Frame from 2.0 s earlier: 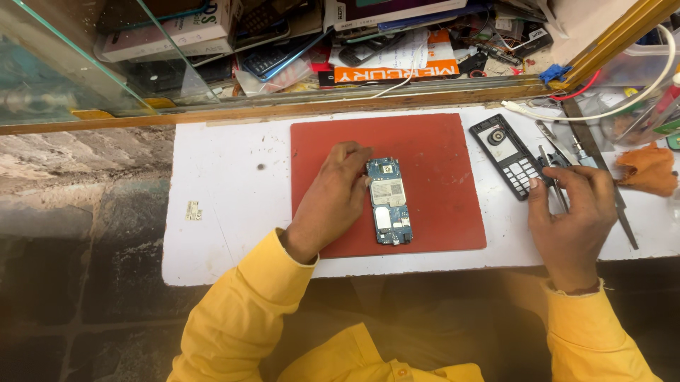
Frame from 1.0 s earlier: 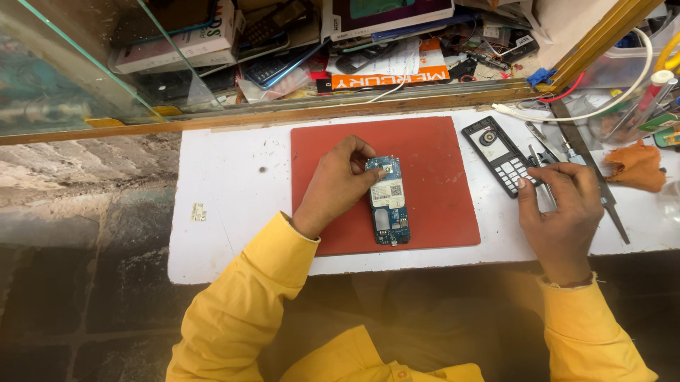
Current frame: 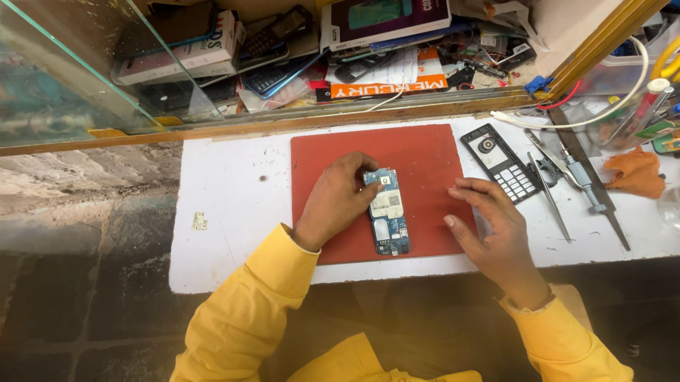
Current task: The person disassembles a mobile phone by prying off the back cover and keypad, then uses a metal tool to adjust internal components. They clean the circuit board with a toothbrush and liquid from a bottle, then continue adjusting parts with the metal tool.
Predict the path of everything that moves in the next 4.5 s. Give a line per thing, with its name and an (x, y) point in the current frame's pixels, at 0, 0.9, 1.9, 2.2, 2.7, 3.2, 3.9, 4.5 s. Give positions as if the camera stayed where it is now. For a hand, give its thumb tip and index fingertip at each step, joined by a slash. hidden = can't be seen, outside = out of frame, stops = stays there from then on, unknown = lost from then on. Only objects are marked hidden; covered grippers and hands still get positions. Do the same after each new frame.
blue phone circuit board: (387, 211) (388, 211) (387, 214) (387, 212) (384, 213) (387, 196) stops
white and purple toothbrush: hidden hidden hidden hidden hidden outside outside (627, 309)
left hand: (379, 186)/(374, 169) (383, 206)/(359, 178) (386, 218)/(359, 176) (386, 219)/(355, 173) (381, 207)/(347, 169) (383, 176)/(406, 168) (392, 180)/(400, 177) (396, 187)/(400, 174)
right hand: (448, 219)/(452, 191) (434, 237)/(432, 217) (422, 201)/(415, 176) (412, 193)/(409, 168) (394, 197)/(391, 164) (439, 191)/(444, 169) outside (642, 300)/(613, 269)

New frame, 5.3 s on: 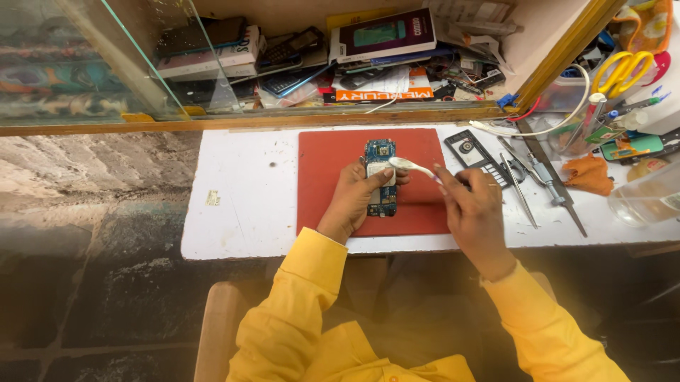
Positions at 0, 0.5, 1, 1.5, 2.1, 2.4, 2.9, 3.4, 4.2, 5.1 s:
white and purple toothbrush: (438, 178) (432, 162) (418, 167) (417, 166) (451, 163) (458, 168) stops
metal tweezers: (518, 190) (518, 190) (518, 190) (518, 190) (518, 190) (518, 190) (518, 181) (448, 177) (433, 175) (433, 176)
right hand: (444, 188)/(437, 167) (440, 172)/(429, 157) (433, 175)/(415, 160) (433, 175)/(415, 160) (452, 173)/(455, 158) (463, 195)/(468, 183) (527, 191)/(535, 194) (431, 173)/(438, 165) (409, 169)/(409, 161) (409, 168)/(409, 160)

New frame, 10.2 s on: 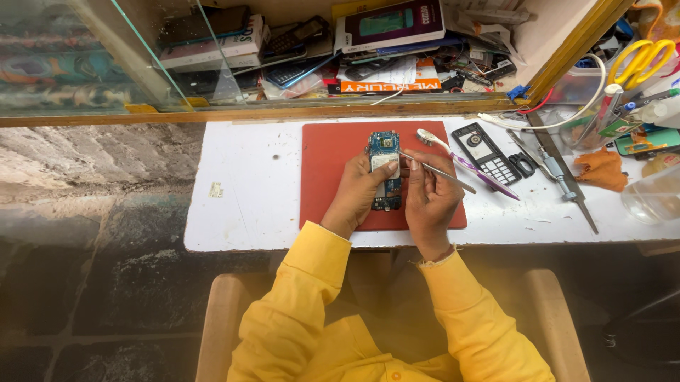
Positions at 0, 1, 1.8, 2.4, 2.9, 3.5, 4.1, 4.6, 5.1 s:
white and purple toothbrush: (465, 163) (469, 163) (487, 148) (461, 166) (453, 169) (431, 169) (632, 181) hidden hidden
metal tweezers: (438, 172) (464, 173) stops
right hand: (413, 164)/(413, 155) (466, 189)/(474, 184) (493, 163)/(500, 159) (476, 174)/(468, 160) (467, 176)/(463, 165) (454, 179)/(445, 168) (633, 185)/(636, 170) unknown

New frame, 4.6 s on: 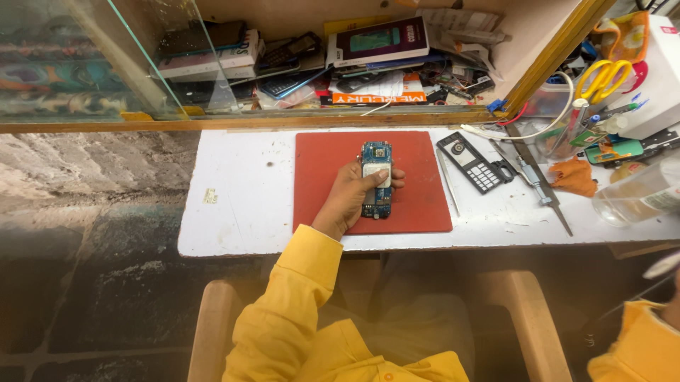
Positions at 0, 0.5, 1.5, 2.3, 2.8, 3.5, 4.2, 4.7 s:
white and purple toothbrush: hidden hidden outside hidden hidden (464, 238) (444, 218) (396, 300)

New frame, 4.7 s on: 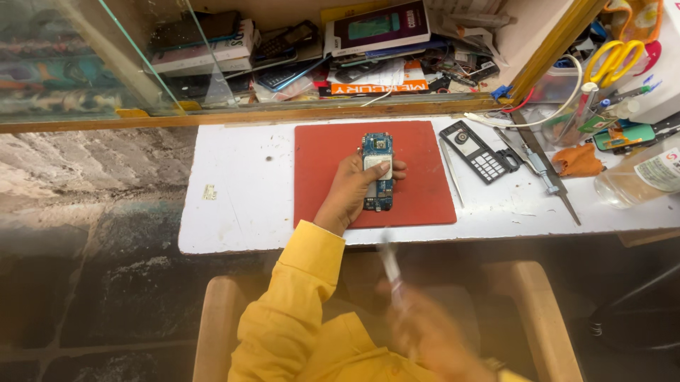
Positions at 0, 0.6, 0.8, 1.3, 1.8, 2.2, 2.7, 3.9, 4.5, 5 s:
white and purple toothbrush: (398, 292) (441, 163) (428, 161) (418, 153) (416, 173) (407, 163) (418, 157) (438, 143) (423, 155) (447, 161)
right hand: (402, 300)/(384, 292) (452, 172)/(437, 153) (440, 174)/(425, 152) (432, 163)/(418, 143) (426, 185)/(416, 164) (414, 175)/(407, 154) (430, 170)/(417, 147) (443, 156)/(437, 136) (431, 167)/(425, 147) (450, 168)/(448, 153)

